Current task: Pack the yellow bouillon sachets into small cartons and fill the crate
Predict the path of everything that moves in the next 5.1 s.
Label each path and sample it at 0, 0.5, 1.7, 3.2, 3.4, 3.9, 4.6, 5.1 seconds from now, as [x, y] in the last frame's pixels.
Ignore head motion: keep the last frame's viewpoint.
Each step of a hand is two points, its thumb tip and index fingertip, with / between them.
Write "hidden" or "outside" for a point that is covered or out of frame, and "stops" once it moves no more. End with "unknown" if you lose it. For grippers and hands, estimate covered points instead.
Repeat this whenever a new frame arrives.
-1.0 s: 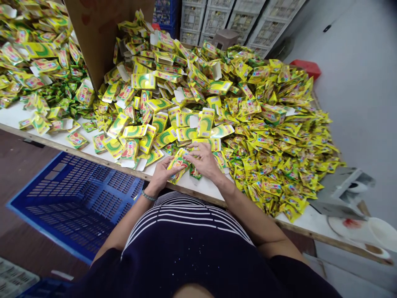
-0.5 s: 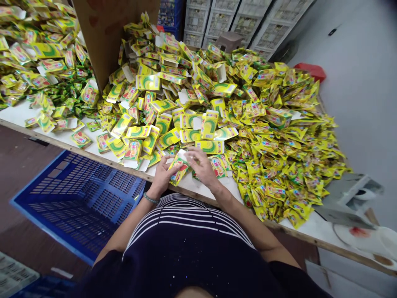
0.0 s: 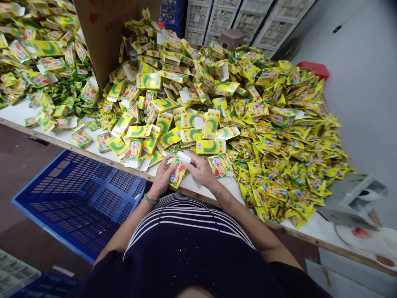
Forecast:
small yellow-green carton: [177, 171] [178, 175] [179, 176] [181, 177] [180, 176] [179, 179] stops
left hand: [178, 164]/[175, 157] [179, 167]/[173, 159] [180, 167]/[177, 161] [181, 168]/[178, 162] [180, 167]/[177, 161] [182, 170]/[180, 164] [180, 167]/[176, 161] [181, 170]/[178, 164]
right hand: [183, 163]/[179, 156] [183, 163]/[180, 161] [186, 163]/[182, 163] [190, 169]/[185, 168] [189, 171]/[183, 168] [189, 173]/[185, 169] [187, 172]/[181, 166] [190, 176]/[187, 173]

